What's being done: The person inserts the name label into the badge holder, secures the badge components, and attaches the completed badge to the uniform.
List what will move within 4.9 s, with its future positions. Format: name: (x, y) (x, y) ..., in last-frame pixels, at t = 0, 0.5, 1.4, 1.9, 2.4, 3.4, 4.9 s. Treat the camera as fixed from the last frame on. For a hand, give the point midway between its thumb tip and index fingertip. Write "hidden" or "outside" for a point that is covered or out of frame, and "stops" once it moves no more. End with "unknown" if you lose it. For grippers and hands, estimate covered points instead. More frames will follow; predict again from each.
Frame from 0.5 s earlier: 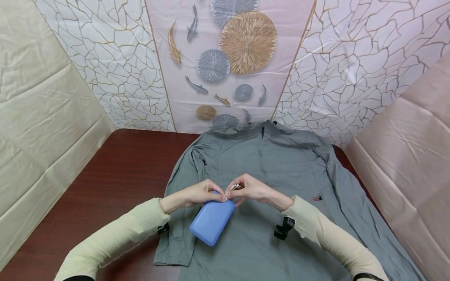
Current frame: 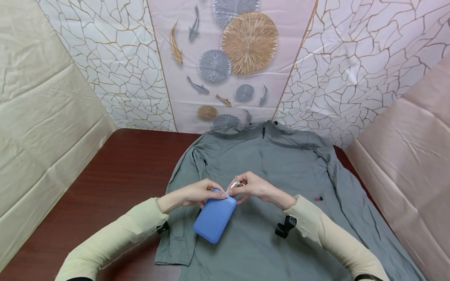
blue ID badge holder with pin strap: (215, 218) (217, 217) (221, 214) (223, 215) (225, 216) (226, 207) (222, 216)
left hand: (231, 197) (232, 195) (233, 189) (236, 189) (236, 190) (235, 181) (236, 176)
right hand: (232, 191) (235, 185) (239, 173) (237, 173) (235, 172) (237, 172) (236, 177)

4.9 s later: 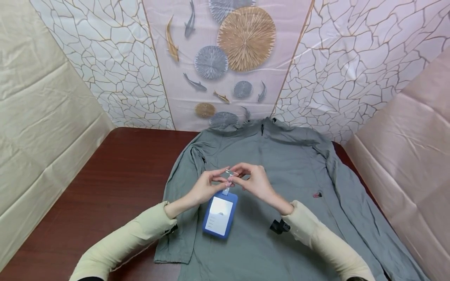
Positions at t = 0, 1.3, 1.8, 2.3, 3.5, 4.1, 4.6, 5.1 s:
blue ID badge holder with pin strap: (220, 215) (217, 217) (215, 218) (217, 217) (223, 206) (226, 196) (229, 186) (232, 176)
left hand: (234, 175) (234, 175) (234, 176) (235, 175) (232, 167) (233, 164) (233, 167) (228, 158)
right hand: (234, 175) (234, 174) (234, 175) (235, 172) (233, 166) (236, 159) (239, 151) (244, 143)

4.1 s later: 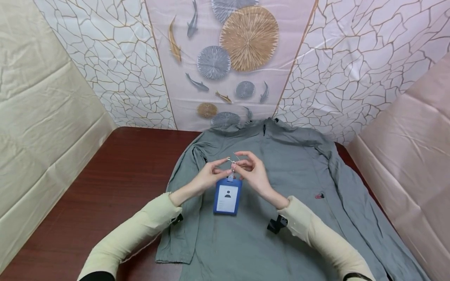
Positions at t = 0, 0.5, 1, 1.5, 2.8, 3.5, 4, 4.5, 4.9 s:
blue ID badge holder with pin strap: (228, 196) (231, 186) (234, 176) (239, 171) (240, 168) (239, 170) (238, 172) stops
left hand: (235, 165) (235, 167) (230, 158) (225, 142) (232, 144) (232, 147) (232, 148) (231, 146) (231, 145)
right hand: (238, 159) (242, 152) (246, 143) (249, 138) (247, 141) (244, 143) (243, 145) (241, 146) (239, 147)

